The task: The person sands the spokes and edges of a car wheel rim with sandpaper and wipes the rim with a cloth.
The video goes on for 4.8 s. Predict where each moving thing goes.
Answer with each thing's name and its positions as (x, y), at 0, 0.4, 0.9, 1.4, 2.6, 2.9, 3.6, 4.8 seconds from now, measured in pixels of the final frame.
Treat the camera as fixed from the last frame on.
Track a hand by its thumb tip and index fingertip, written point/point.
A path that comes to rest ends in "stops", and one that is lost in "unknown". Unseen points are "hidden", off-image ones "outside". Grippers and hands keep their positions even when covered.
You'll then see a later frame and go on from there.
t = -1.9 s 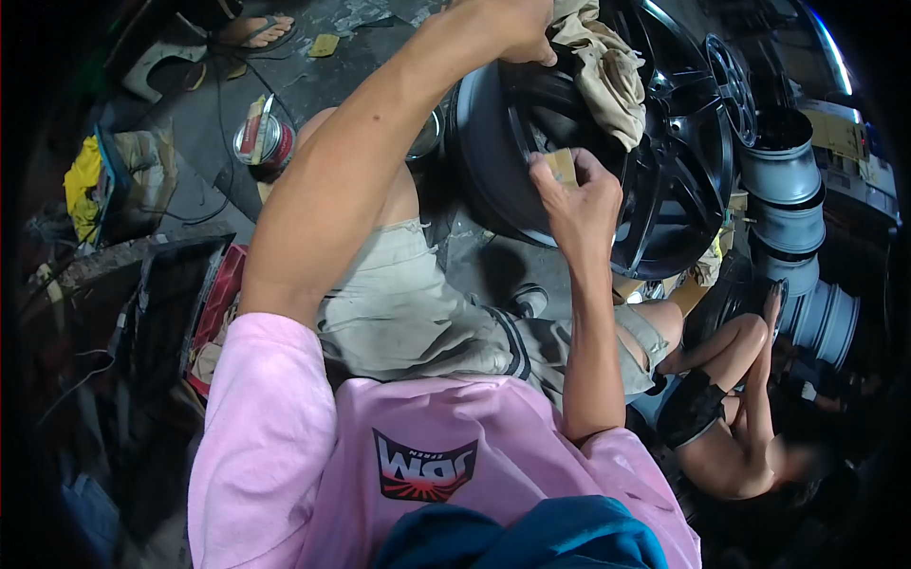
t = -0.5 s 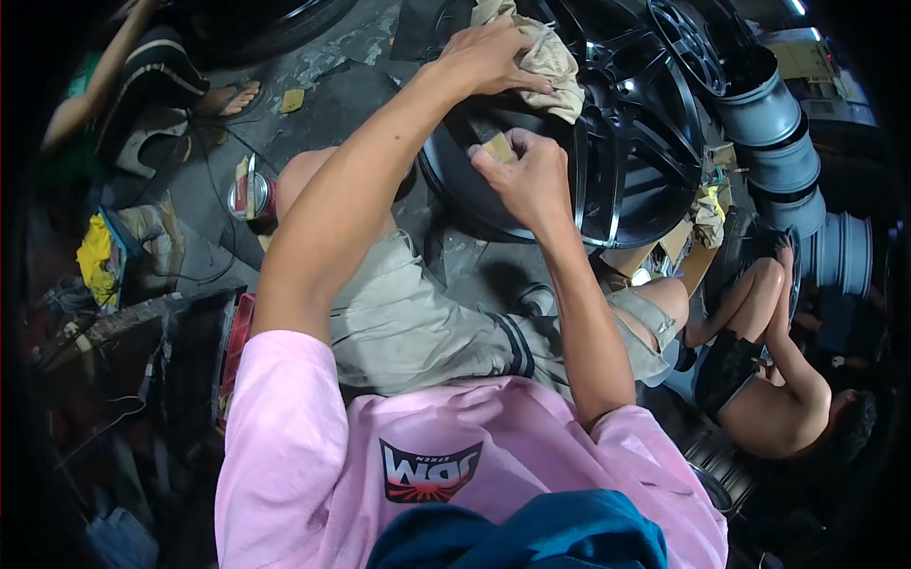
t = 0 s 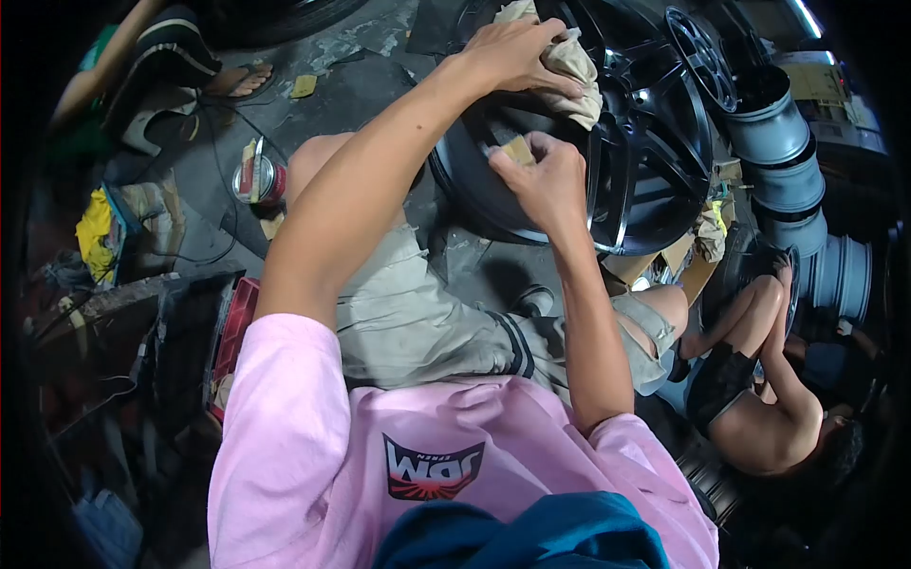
beige cloth rag: (569, 71) (572, 73) (574, 75) (573, 77) (535, 127) (503, 88) (587, 72) (587, 76)
flat yellow-backed sandpaper piece: (515, 151) (513, 145) (517, 157) (513, 149) (666, 247) (645, 260) (669, 268) (617, 271)
left hand: (575, 93)/(562, 34) (574, 111)/(566, 63) (573, 109)/(554, 73) (567, 111)/(563, 65) (524, 252)/(533, 221) (445, 129)/(449, 109) (599, 117)/(596, 81) (547, 37)/(509, 33)
right hand: (496, 153)/(518, 165) (494, 144)/(515, 156) (499, 156)/(521, 172) (495, 153)/(518, 164) (656, 230)/(654, 235) (634, 253)/(644, 251) (666, 257)/(660, 260) (603, 266)/(617, 259)

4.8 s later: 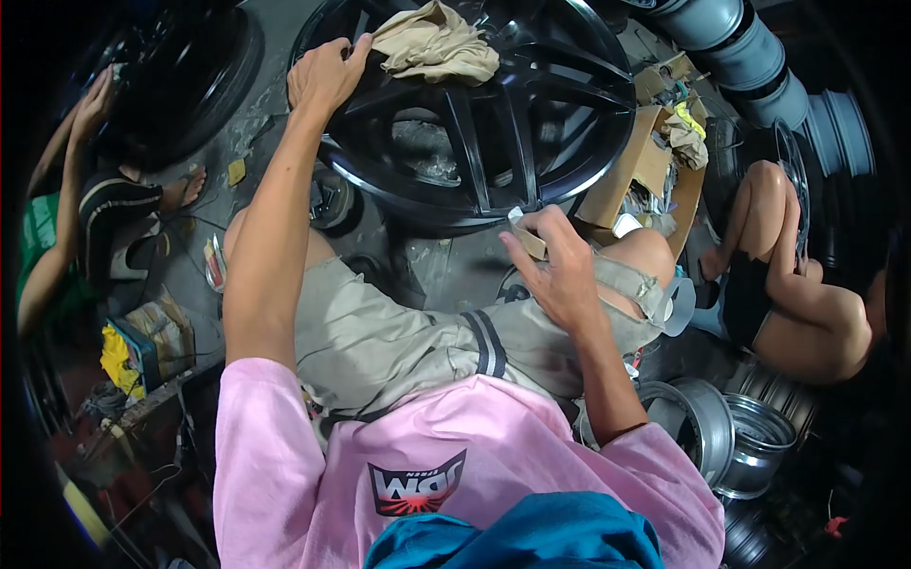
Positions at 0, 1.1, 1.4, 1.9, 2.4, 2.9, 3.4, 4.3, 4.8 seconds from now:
flat yellow-backed sandpaper piece: (528, 235) (493, 227) (492, 227) (499, 233) (495, 229) (524, 241) (482, 233) (494, 264) (559, 235)
left hand: (369, 37)/(345, 52) (370, 40)/(349, 46) (371, 39)/(351, 46) (369, 40)/(348, 48) (369, 41)/(349, 46) (371, 41)/(351, 49) (369, 41)/(350, 51) (423, 67)/(391, 79) (487, 221)/(431, 178)
right hand: (508, 237)/(522, 223) (507, 240)/(488, 212) (508, 243)/(491, 213) (512, 250)/(493, 216) (507, 250)/(488, 215) (526, 264)/(514, 226) (501, 251)/(483, 205) (501, 280)/(492, 245) (548, 229)/(539, 224)

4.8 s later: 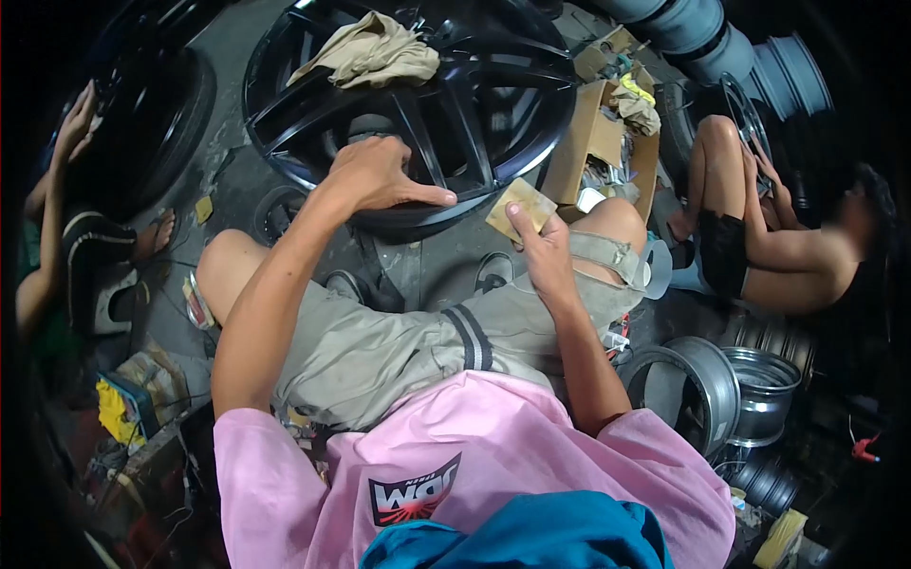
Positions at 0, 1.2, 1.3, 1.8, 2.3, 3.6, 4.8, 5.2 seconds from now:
flat yellow-backed sandpaper piece: (521, 211) (461, 213) (461, 214) (458, 214) (453, 212) (460, 214) (482, 213) (458, 210)
left hand: (448, 207)/(389, 178) (443, 173)/(390, 172) (440, 172)/(391, 164) (441, 174)/(393, 163) (441, 175)/(393, 166) (440, 177)/(392, 164) (445, 203)/(394, 184) (419, 213)/(396, 176)
right hand: (508, 206)/(500, 204) (474, 233)/(455, 204) (476, 236)/(453, 203) (474, 232)/(450, 201) (469, 230)/(445, 197) (476, 230)/(450, 201) (481, 234)/(471, 195) (460, 232)/(446, 191)

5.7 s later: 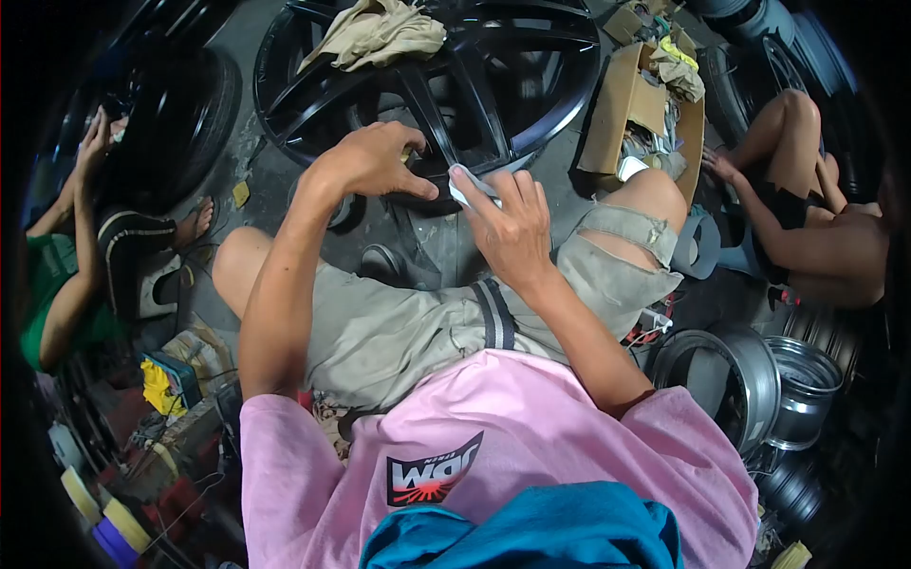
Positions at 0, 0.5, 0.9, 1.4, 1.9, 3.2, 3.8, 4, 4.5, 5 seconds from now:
flat yellow-backed sandpaper piece: (468, 188) (454, 152) (457, 164) (463, 169) (508, 198) (535, 208) (495, 184) (477, 194) stops
small yellow and black sanding block: (407, 152) (409, 152) (410, 155) (409, 155) hidden hidden hidden hidden hidden (423, 227)
left hand: (429, 195)/(412, 149) (427, 193)/(416, 146) (425, 196)/(416, 150) (432, 193)/(417, 153) (417, 189)/(451, 127) (417, 232)/(457, 166) (438, 251)/(455, 210) (418, 243)/(431, 212) (429, 258)/(430, 240) (425, 258)/(427, 240)
right hand: (470, 206)/(451, 166) (452, 177)/(444, 142) (456, 190)/(445, 158) (463, 190)/(447, 152) (492, 217)/(491, 196) (530, 197)/(527, 198) (498, 197)/(493, 172) (486, 213)/(466, 181) (474, 208)/(450, 180) (481, 208)/(462, 179)

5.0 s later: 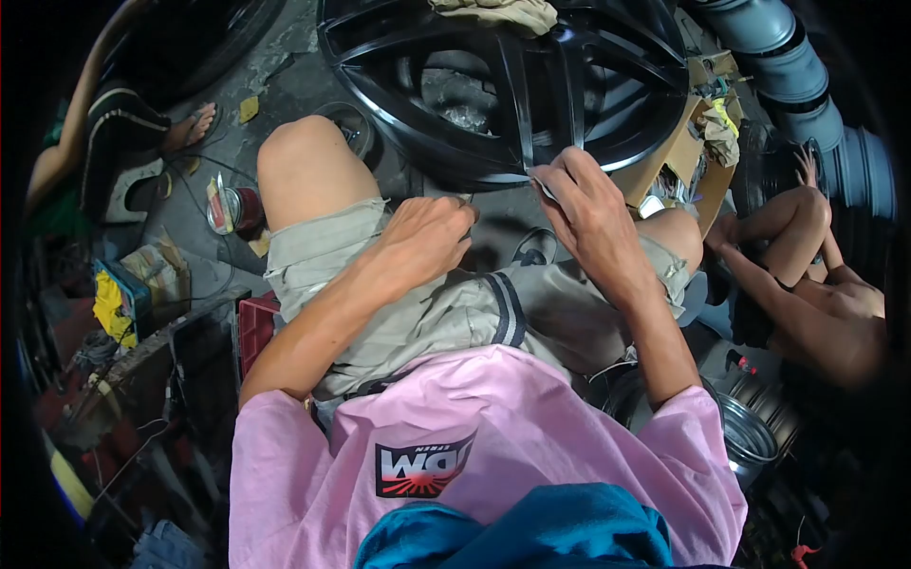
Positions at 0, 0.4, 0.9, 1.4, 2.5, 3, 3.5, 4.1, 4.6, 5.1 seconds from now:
flat yellow-backed sandpaper piece: (545, 188) (537, 179) (543, 185) (548, 188) (554, 203) (528, 185) (532, 189) (533, 191) (571, 220) (594, 215)
small yellow and black sanding block: (467, 205) (466, 205) (464, 203) (463, 203) (467, 204) hidden hidden hidden (467, 199) (471, 234)
left hand: (460, 238)/(466, 219) (457, 239)/(463, 221) (457, 241)/(463, 221) (455, 240)/(461, 222) (461, 239)/(466, 218) (462, 237)/(470, 221) (462, 239)/(465, 219) (461, 238)/(466, 217) (508, 181)/(499, 208) (533, 143)/(542, 194)
right hand: (546, 209)/(541, 174) (538, 200)/(532, 167) (545, 205)/(536, 171) (550, 206)/(545, 174) (554, 206)/(549, 178) (541, 203)/(530, 157) (543, 209)/(542, 161) (541, 210)/(541, 168) (560, 227)/(568, 195) (584, 215)/(589, 207)

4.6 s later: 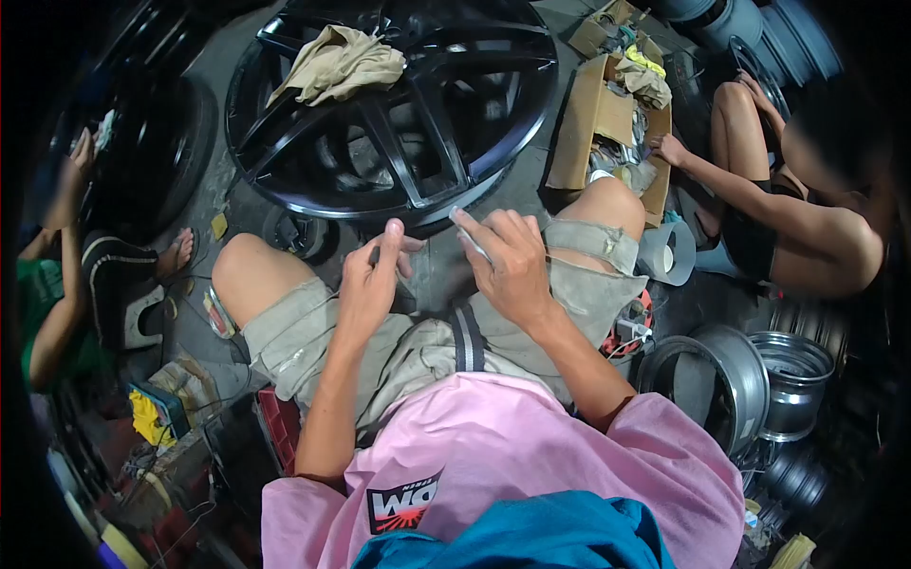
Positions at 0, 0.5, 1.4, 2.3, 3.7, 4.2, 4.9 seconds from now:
flat yellow-backed sandpaper piece: (471, 236) (492, 222) (444, 299) (354, 273) hidden hidden hidden
small yellow and black sanding block: (376, 255) (388, 283) (412, 335) (320, 358) (406, 206) (377, 205) (437, 213)
left hand: (398, 227)/(413, 250) (410, 184)/(448, 222) (440, 332)/(414, 334) (322, 345)/(323, 344) (303, 100)/(283, 83) (329, 106)/(305, 87) (350, 68)/(315, 39)
right hand: (466, 246)/(455, 216) (481, 226)/(484, 217) (428, 293)/(434, 307) (363, 345)/(359, 327) (421, 235)/(391, 205) (398, 227)/(380, 207) (456, 243)/(426, 217)

